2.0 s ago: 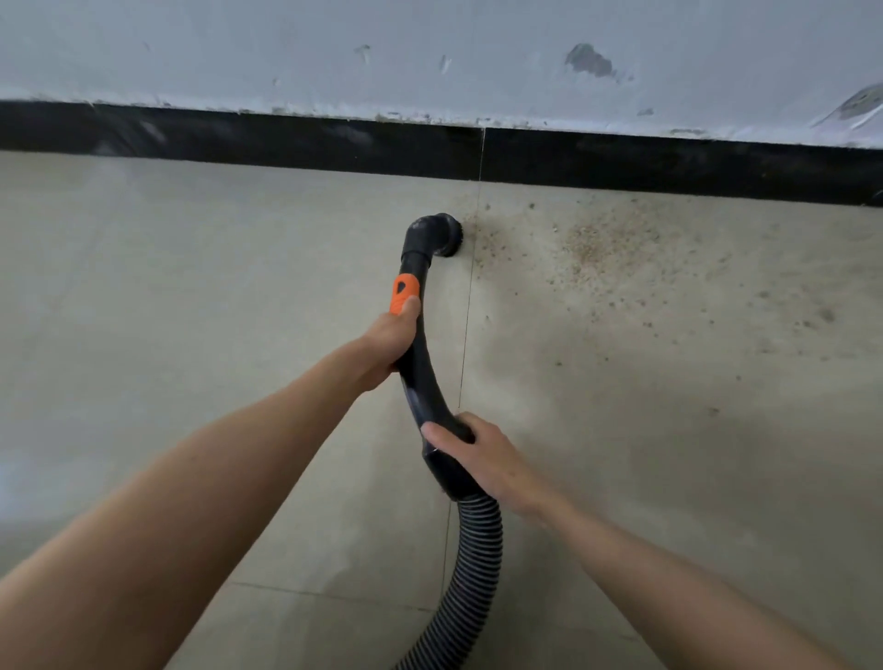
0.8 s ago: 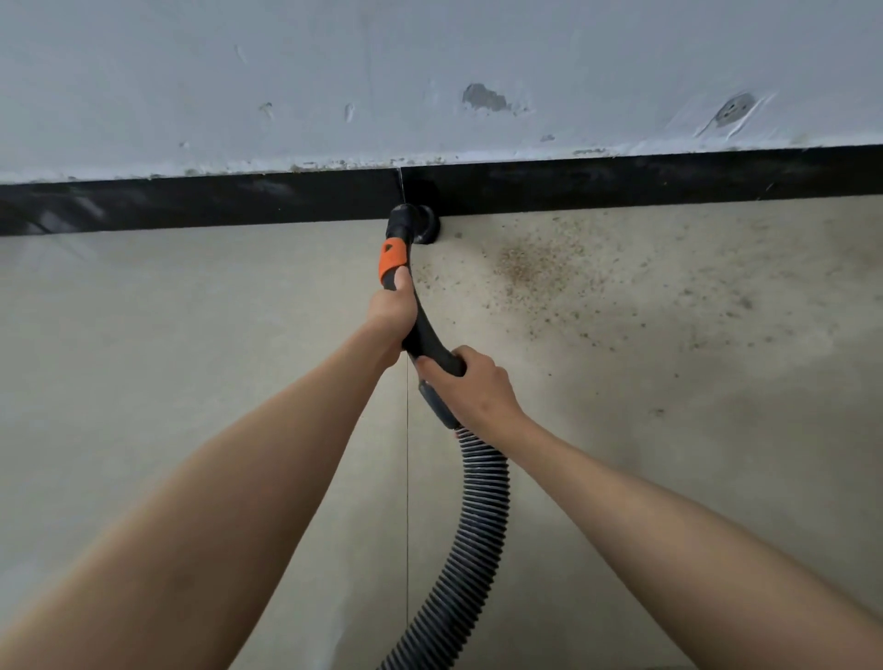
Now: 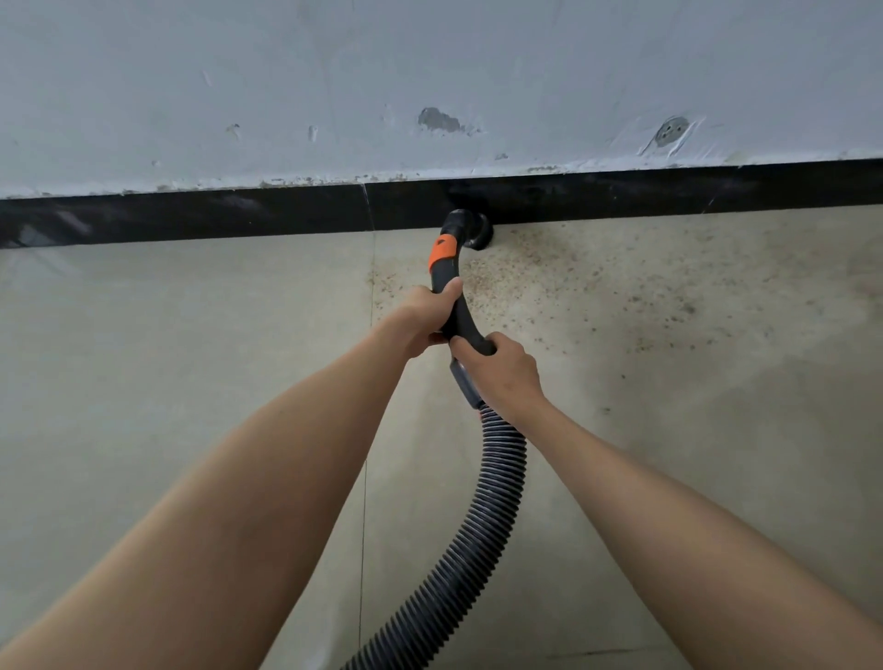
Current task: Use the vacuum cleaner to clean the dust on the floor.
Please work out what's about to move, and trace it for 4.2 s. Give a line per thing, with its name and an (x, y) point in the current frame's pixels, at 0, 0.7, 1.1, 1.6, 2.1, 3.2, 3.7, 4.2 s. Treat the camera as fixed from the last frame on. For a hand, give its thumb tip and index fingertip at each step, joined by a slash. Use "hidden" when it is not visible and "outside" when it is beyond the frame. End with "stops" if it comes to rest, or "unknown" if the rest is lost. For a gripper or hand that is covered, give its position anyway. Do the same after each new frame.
black vacuum wand with orange slider, brush nozzle and ribbed hose: (462, 322) (348, 336) (398, 359) (479, 352) (428, 349) (412, 398) (478, 386) (427, 357)
left hand: (459, 279)/(451, 305) (345, 302)/(338, 318) (393, 310)/(385, 332) (476, 305)/(467, 325) (421, 294)/(414, 317) (392, 335)/(393, 363) (464, 321)/(460, 350) (420, 303)/(418, 325)
right hand: (454, 336)/(473, 360) (338, 357)/(364, 377) (388, 379)/(417, 400) (472, 367)/(494, 393) (419, 365)/(440, 386) (402, 421)/(423, 440) (467, 404)/(483, 429) (420, 379)/(437, 400)

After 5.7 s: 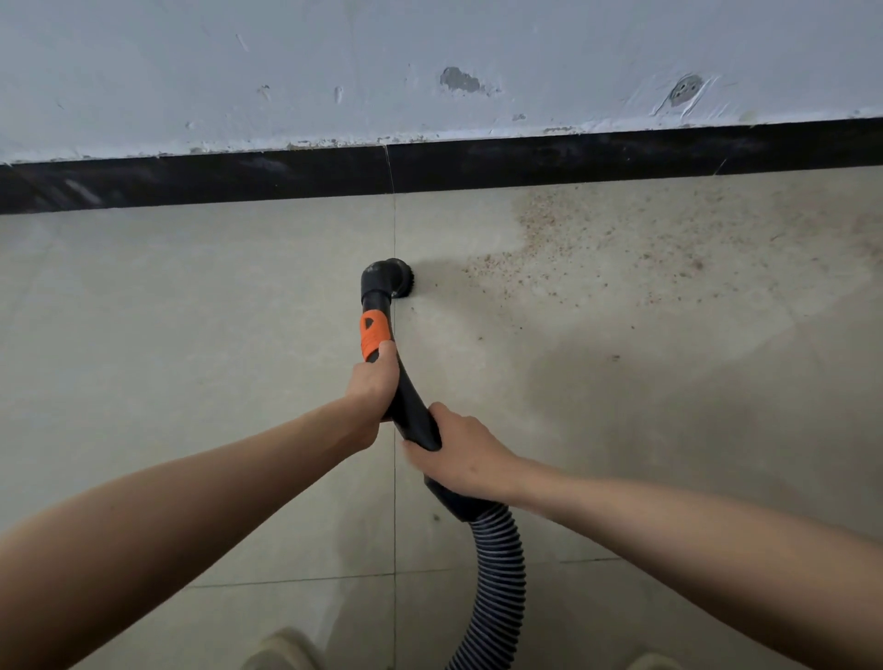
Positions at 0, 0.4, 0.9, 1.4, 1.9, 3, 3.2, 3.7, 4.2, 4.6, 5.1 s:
black vacuum wand with orange slider, brush nozzle and ribbed hose: (408, 407) (430, 466) (415, 351) (400, 404) (478, 475) (527, 507) (530, 492) (476, 380) (467, 334) (498, 404) (522, 437)
left hand: (391, 346)/(392, 371) (408, 384)/(400, 409) (415, 282)/(410, 312) (373, 338)/(374, 364) (470, 409)/(460, 424) (515, 435)/(500, 453) (521, 422)/(506, 438) (470, 319)/(466, 347) (462, 278)/(465, 309) (488, 337)/(491, 367) (508, 367)/(514, 399)
right hand: (400, 440)/(420, 434) (416, 494)/(447, 513) (396, 363)/(420, 405) (384, 422)/(419, 453) (467, 491)/(483, 522) (516, 522)/(529, 578) (520, 505)/(529, 562) (459, 386)/(470, 435) (450, 339)/(464, 380) (479, 410)/(496, 448) (499, 442)/(517, 485)

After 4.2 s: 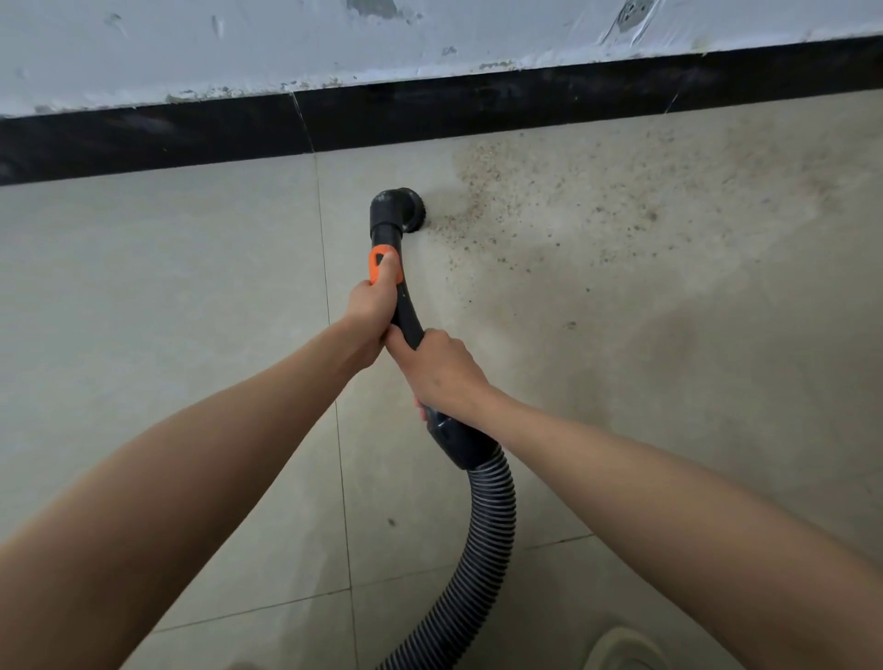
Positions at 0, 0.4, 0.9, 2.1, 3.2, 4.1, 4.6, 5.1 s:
black vacuum wand with orange slider, brush nozzle and ribbed hose: (407, 318) (448, 394) (474, 429) (470, 390) (552, 407) (438, 319) (476, 245) (472, 255)
left hand: (395, 253)/(404, 287) (430, 319)/(438, 351) (455, 353)/(465, 385) (468, 322)/(475, 357) (556, 341)/(556, 378) (432, 217)/(439, 260) (471, 190)/(467, 225) (446, 192)/(453, 227)
right hand: (385, 327)/(407, 371) (425, 406)/(448, 443) (448, 442)/(472, 484) (452, 400)/(469, 445) (534, 411)/(543, 469) (440, 356)/(460, 380) (479, 251)/(491, 290) (473, 276)/(491, 288)

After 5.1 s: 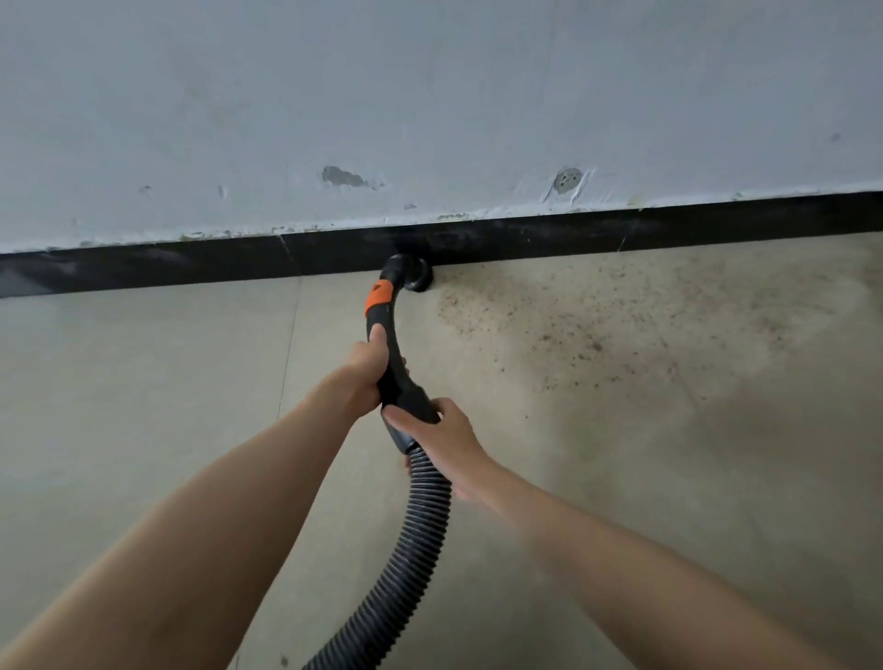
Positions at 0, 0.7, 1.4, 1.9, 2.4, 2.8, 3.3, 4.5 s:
black vacuum wand with orange slider, brush nozzle and ribbed hose: (396, 384) (467, 373) (413, 380) (431, 391) (501, 383) (451, 372) (425, 427) (426, 419)
left hand: (379, 327)/(392, 353) (461, 314)/(464, 346) (394, 322)/(403, 354) (417, 334)/(425, 365) (492, 322)/(494, 353) (444, 317)/(443, 341) (408, 361)/(412, 389) (426, 354)/(417, 371)
right hand: (381, 410)/(407, 418) (463, 391)/(478, 412) (409, 402)/(431, 420) (425, 413)/(449, 443) (495, 400)/(513, 425) (448, 394)/(471, 415) (427, 462)/(454, 485) (424, 459)/(452, 486)

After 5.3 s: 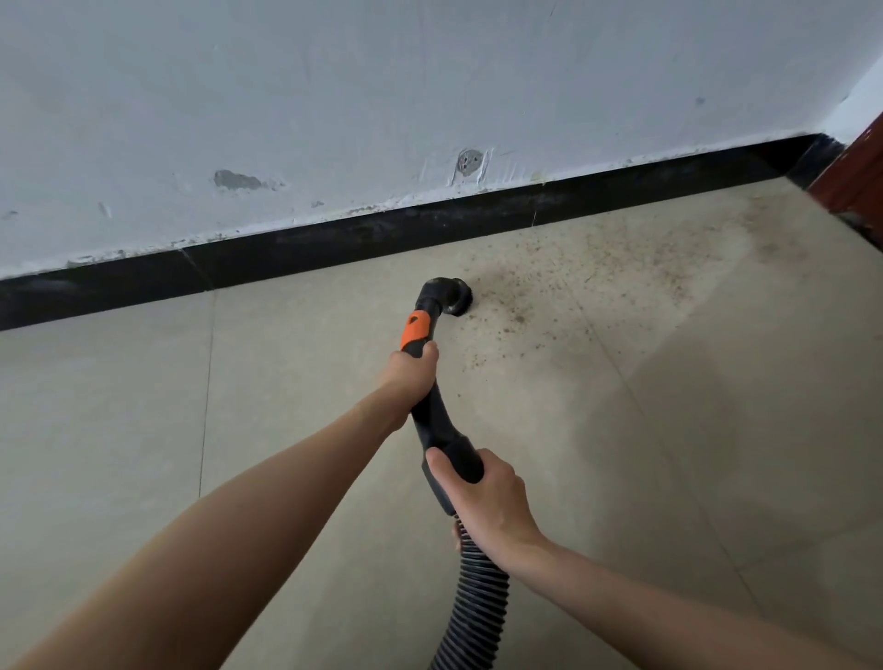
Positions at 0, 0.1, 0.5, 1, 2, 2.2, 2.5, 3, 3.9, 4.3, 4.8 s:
black vacuum wand with orange slider, brush nozzle and ribbed hose: (432, 416) (431, 409) (364, 410) (351, 468) (415, 423) (380, 430) (362, 481) (431, 481) (465, 548) (493, 526) (435, 536)
left hand: (432, 344)/(427, 368) (432, 336)/(428, 361) (356, 339)/(356, 364) (347, 377)/(344, 408) (423, 346)/(412, 369) (391, 348)/(376, 372) (361, 391)/(360, 419) (439, 398)/(427, 425) (472, 454)/(453, 475) (508, 434)/(481, 451) (457, 436)/(434, 451)
right hand: (428, 450)/(450, 479) (426, 442)/(447, 468) (357, 441)/(379, 451) (349, 510)/(363, 525) (410, 445)/(435, 481) (378, 461)/(404, 494) (353, 508)/(376, 544) (421, 492)/(435, 548) (457, 561)/(475, 639) (481, 533)/(486, 606) (436, 556)/(433, 597)

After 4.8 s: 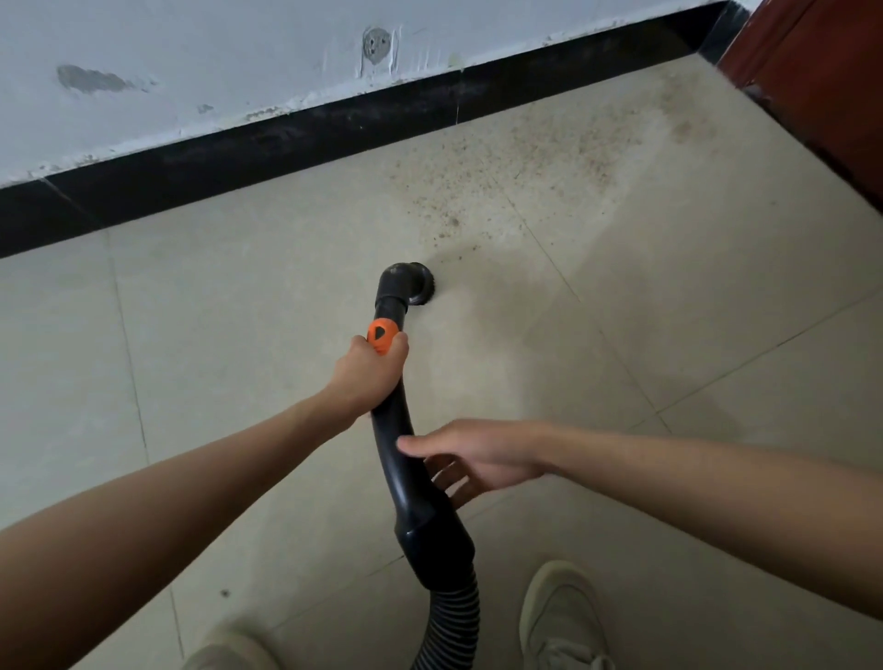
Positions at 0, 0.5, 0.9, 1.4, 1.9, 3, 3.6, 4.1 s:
black vacuum wand with orange slider, brush nozzle and ribbed hose: (393, 428) (437, 469) (525, 511) (599, 593) (602, 530) (420, 426) (338, 396) (339, 392)
left hand: (402, 337)/(382, 357) (448, 371)/(421, 387) (540, 420)/(514, 434) (633, 499)/(600, 515) (652, 461)/(625, 475) (483, 339)/(456, 355) (370, 293)/(359, 325) (363, 286)/(361, 323)
right hand: (395, 442)/(398, 478) (412, 321)/(427, 332) (505, 363)/(502, 377) (584, 422)/(575, 444) (617, 386)/(605, 402) (498, 289)/(484, 301) (406, 350)/(397, 364) (353, 417)/(335, 413)

